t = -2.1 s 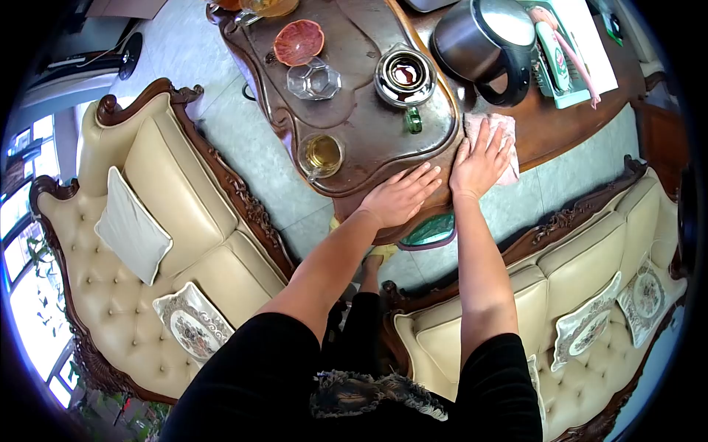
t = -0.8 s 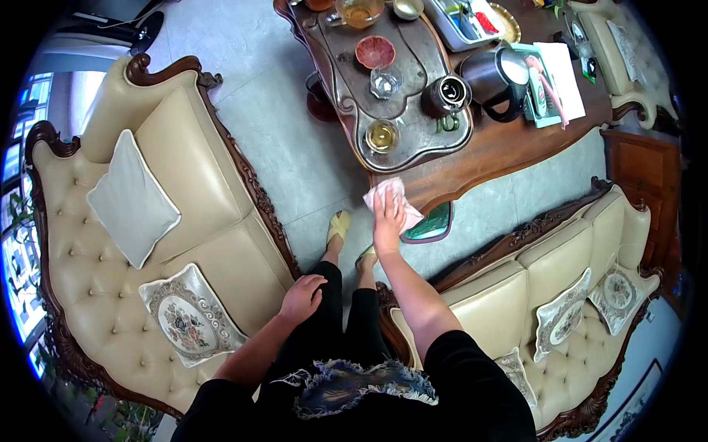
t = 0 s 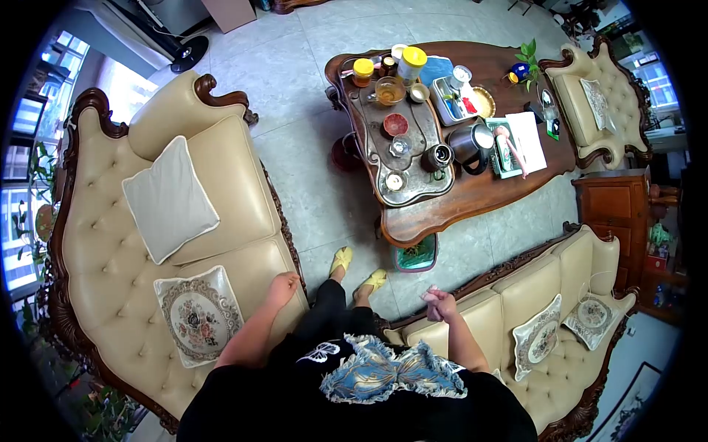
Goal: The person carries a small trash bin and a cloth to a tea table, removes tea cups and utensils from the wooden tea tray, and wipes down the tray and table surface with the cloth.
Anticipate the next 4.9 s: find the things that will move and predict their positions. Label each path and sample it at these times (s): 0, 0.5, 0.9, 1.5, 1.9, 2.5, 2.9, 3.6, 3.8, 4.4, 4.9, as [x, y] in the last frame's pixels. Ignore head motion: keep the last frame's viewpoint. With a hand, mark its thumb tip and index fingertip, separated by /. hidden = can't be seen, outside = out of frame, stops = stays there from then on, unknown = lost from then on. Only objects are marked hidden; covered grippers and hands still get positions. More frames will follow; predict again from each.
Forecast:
pink cloth: [434, 303] [430, 303] [437, 305] [437, 287] [428, 257] [415, 266] [363, 242] [315, 244] [315, 242] [345, 240] [404, 250]
left hand: [294, 284]/[297, 279] [275, 268]/[277, 264] [263, 279]/[264, 274] [252, 246]/[253, 242] [265, 169]/[268, 168] [282, 116]/[284, 116] [299, 63]/[303, 65] [329, 66]/[333, 69] [327, 73]/[331, 76] [331, 92]/[334, 95] [337, 117]/[341, 120]
right hand: [428, 301]/[427, 293] [424, 303]/[423, 292] [433, 299]/[433, 291] [431, 279]/[432, 274] [424, 249]/[424, 243] [417, 252]/[417, 245] [370, 231]/[375, 228] [323, 240]/[334, 238] [326, 242]/[338, 241] [360, 254]/[360, 241] [417, 245]/[419, 246]

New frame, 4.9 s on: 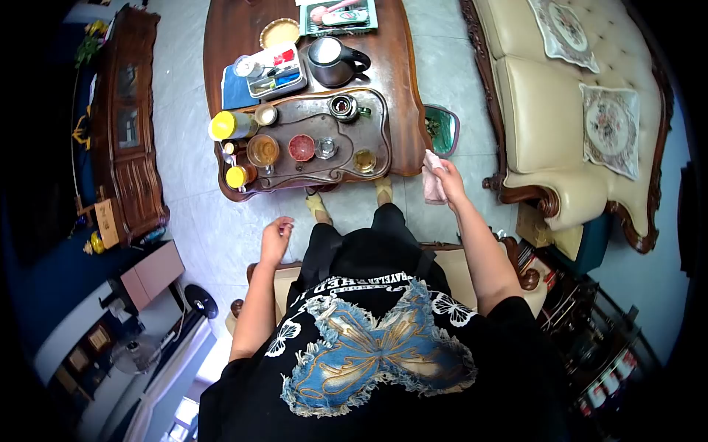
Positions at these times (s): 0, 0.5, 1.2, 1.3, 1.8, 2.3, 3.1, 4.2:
pink cloth: [434, 178] [403, 136] stops
glass teapot with green handle: [344, 107] [344, 107] [343, 109] [348, 109] [397, 72] [379, 47] stops
left hand: [288, 228]/[291, 222] [314, 249]/[316, 245] [319, 254]/[321, 249] [321, 253]/[323, 249] [326, 233]/[328, 229] [325, 229]/[327, 226] [331, 225]/[334, 220] [337, 248]/[337, 245]
right hand: [434, 168]/[435, 161] [399, 139]/[403, 124] [361, 113]/[370, 121] [365, 114]/[373, 123] [412, 84]/[414, 95] [390, 57]/[389, 67] [383, 157]/[386, 153] [377, 159]/[376, 156]

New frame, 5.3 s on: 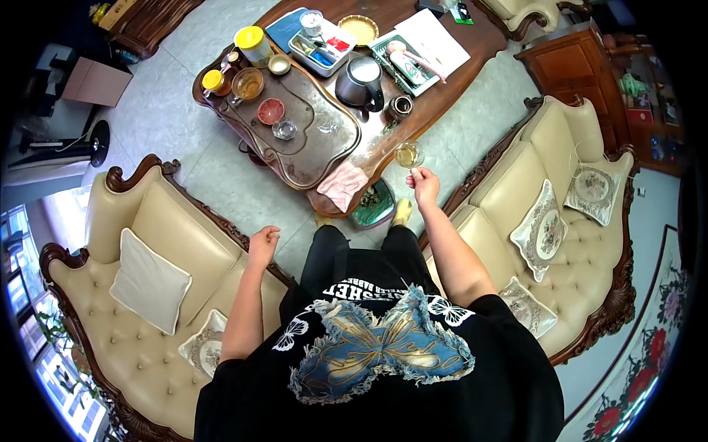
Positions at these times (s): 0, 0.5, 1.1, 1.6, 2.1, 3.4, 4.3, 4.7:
small glass cup of tea: [408, 156] [432, 117] [420, 108] stops
clear faceted glass: [284, 130] [284, 130] [284, 130] [284, 130] [284, 130] [379, 138] [373, 136] [371, 134]
left hand: [274, 235]/[277, 230] [323, 254]/[323, 249] [366, 221]/[365, 217] [337, 208]/[335, 201] [327, 214]/[323, 208] [336, 206]/[335, 200] [332, 195]/[331, 190] [297, 152]/[293, 148]
right hand: [412, 169]/[411, 170] [434, 130]/[434, 132] [425, 119]/[424, 119] [428, 149]/[424, 143] [294, 140]/[283, 109] [385, 147]/[376, 126] [378, 145]/[368, 125] [380, 145]/[366, 122]

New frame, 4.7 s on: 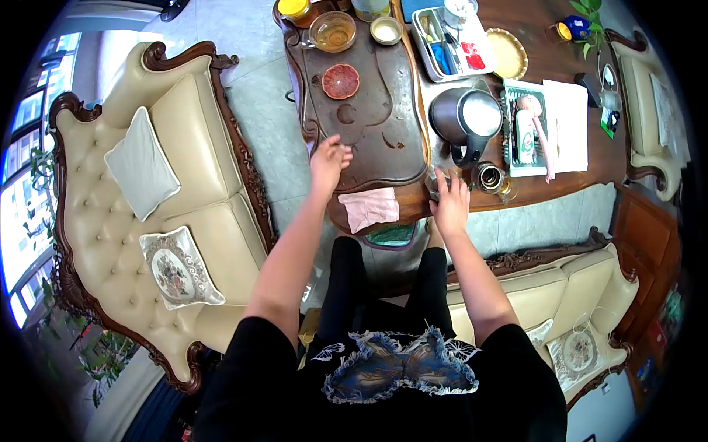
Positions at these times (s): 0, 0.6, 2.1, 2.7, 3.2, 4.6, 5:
red ceramic tea bowl: [341, 82] [341, 82] [522, 185] [511, 201] [519, 176] [504, 143] [505, 140]
teal plastic basket with toiletries: [525, 128] [525, 128] [525, 128] [525, 128] [524, 130] [545, 137] [545, 137]
left hand: [342, 150]/[342, 140] [336, 92]/[328, 82] [466, 221]/[472, 196] [502, 210]/[497, 184] [507, 178]/[506, 159] [497, 139]/[494, 133] [501, 144]/[491, 133]
right hand: [436, 203]/[439, 171] [445, 213]/[447, 188] [529, 196]/[528, 184] [517, 209]/[518, 195] [535, 175]/[533, 175] [554, 220]/[556, 218] [525, 234]/[529, 226]

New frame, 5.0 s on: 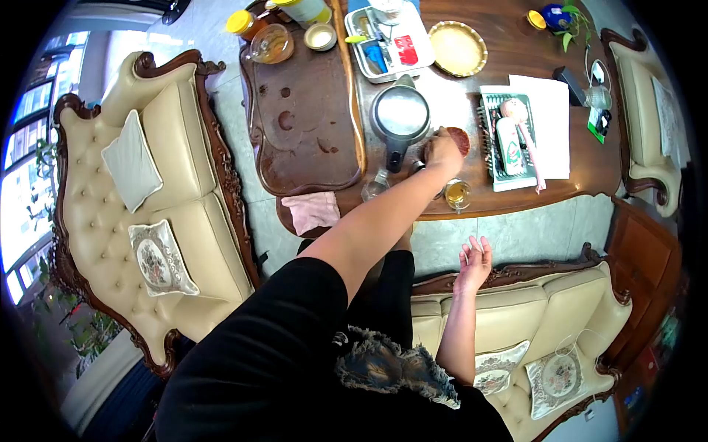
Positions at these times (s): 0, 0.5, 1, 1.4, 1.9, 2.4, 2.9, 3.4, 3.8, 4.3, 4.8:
pink cloth: [312, 211] [312, 211] [308, 209] [302, 217] [298, 183] [319, 90] [299, 86] [263, 123] [304, 76] [299, 162] [295, 158]
left hand: [449, 146]/[440, 134] [359, 210]/[366, 196] [307, 215]/[297, 215] [307, 235]/[301, 224] [265, 229]/[263, 214] [266, 187]/[253, 173] [262, 180]/[255, 169] stops
right hand: [476, 247]/[483, 238] [397, 248]/[400, 233] [315, 234]/[317, 201] [301, 231]/[317, 207] [300, 175]/[303, 176] [325, 107]/[311, 86] [300, 109]/[292, 82] [269, 139]/[257, 125] [303, 96]/[291, 75] [304, 185]/[289, 170] [299, 181]/[282, 166]

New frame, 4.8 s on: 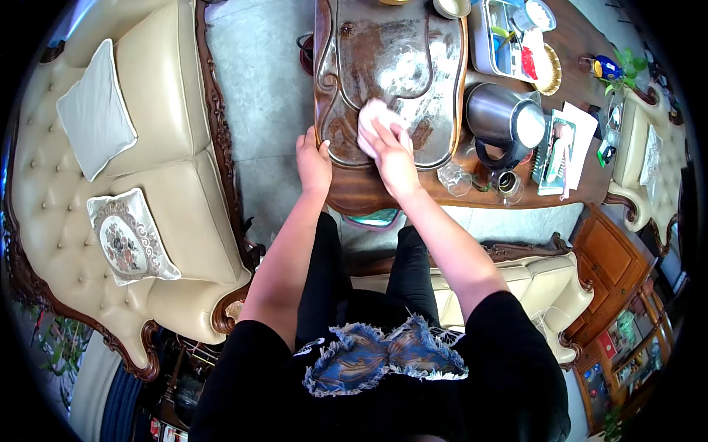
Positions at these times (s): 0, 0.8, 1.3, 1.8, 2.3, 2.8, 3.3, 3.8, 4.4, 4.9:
pink cloth: [379, 126] [409, 134] [372, 140] [370, 159] [432, 170] [417, 169] [412, 161] [385, 141] [426, 187] [391, 186]
left hand: [325, 142]/[314, 127] [325, 143]/[313, 127] [323, 138]/[317, 124] [301, 177]/[302, 168] [300, 212]/[300, 201] [309, 212]/[311, 202] [322, 203]/[323, 193] [324, 197]/[327, 188] [336, 211]/[339, 203] [333, 222]/[336, 214]
right hand: [380, 154]/[364, 133] [402, 148]/[400, 131] [369, 167]/[360, 135] [366, 180]/[356, 166] [436, 178]/[431, 162] [412, 176]/[417, 165] [407, 174]/[408, 154] [375, 159]/[375, 136] [417, 201]/[430, 181] [379, 202]/[381, 180]

